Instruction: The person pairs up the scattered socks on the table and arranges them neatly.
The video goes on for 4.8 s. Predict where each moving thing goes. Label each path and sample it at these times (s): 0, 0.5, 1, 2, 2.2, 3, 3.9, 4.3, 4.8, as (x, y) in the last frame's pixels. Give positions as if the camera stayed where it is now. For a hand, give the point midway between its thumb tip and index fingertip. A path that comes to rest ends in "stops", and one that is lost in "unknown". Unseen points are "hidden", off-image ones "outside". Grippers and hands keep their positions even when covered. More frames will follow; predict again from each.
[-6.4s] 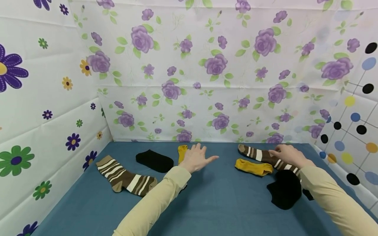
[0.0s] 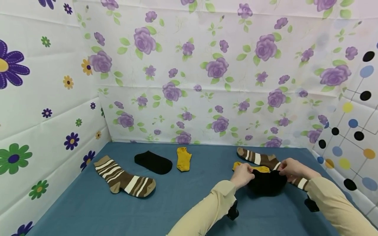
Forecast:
black ankle sock: (268, 184) (264, 182) (260, 180) (259, 185) (259, 183) (247, 176) (230, 170) (225, 169) (221, 169)
left hand: (249, 173) (245, 170) (240, 169) (239, 174) (237, 172) (225, 165) (209, 162) (204, 161) (200, 160)

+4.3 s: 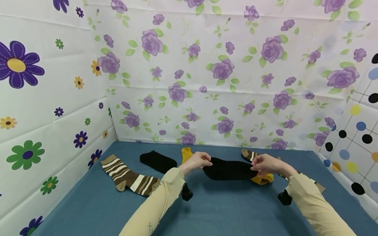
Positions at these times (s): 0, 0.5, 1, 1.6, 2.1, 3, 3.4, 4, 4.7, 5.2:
black ankle sock: (229, 170) (227, 169) (221, 173) (217, 176) (216, 177) (215, 180) stops
left hand: (209, 161) (205, 161) (200, 165) (197, 168) (196, 169) (195, 171) (196, 172) (193, 170) (189, 165) (182, 161)
right hand: (249, 166) (244, 167) (239, 169) (236, 172) (235, 173) (233, 176) (233, 177) (234, 176) (232, 172) (226, 170)

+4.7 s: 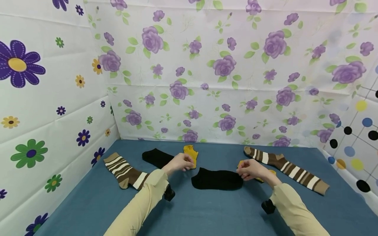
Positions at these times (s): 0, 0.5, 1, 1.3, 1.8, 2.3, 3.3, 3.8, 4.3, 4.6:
left hand: (191, 163) (184, 159) (169, 155) (162, 152) (154, 149) (146, 149) (142, 154) stops
right hand: (234, 169) (228, 168) (219, 165) (211, 164) (201, 163) (192, 161) (180, 161) (177, 162) (174, 161) (174, 161)

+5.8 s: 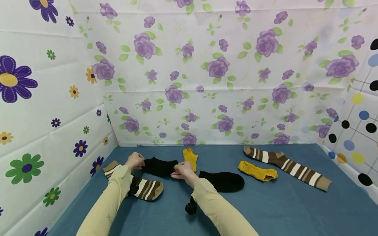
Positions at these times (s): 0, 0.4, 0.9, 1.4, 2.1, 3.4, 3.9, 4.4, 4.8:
black ankle sock: (159, 167) (160, 166) (159, 165) (161, 163) (167, 164) (179, 163) (183, 162) (187, 161) (190, 160)
left hand: (144, 161) (143, 160) (142, 159) (145, 157) (152, 156) (164, 156) (168, 155) (171, 154) (175, 154)
right hand: (173, 166) (173, 164) (173, 162) (175, 161) (181, 160) (193, 157) (196, 155) (199, 154) (203, 153)

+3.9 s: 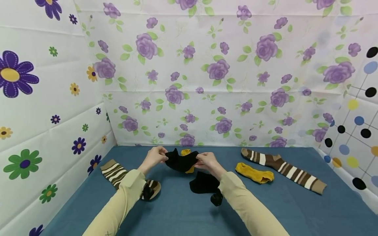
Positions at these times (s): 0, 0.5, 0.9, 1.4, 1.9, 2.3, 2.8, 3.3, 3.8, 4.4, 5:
black ankle sock: (181, 162) (185, 161) (188, 160) (194, 160) (197, 159) (201, 159) (205, 160) (208, 164) (213, 171) (215, 178) (215, 181)
left hand: (166, 155) (170, 155) (173, 154) (177, 155) (178, 156) (180, 157) (182, 159) (185, 163) (190, 169) (192, 176) (192, 179)
right hand: (194, 155) (197, 155) (202, 154) (208, 153) (213, 153) (218, 154) (223, 156) (227, 159) (231, 166) (233, 170) (233, 173)

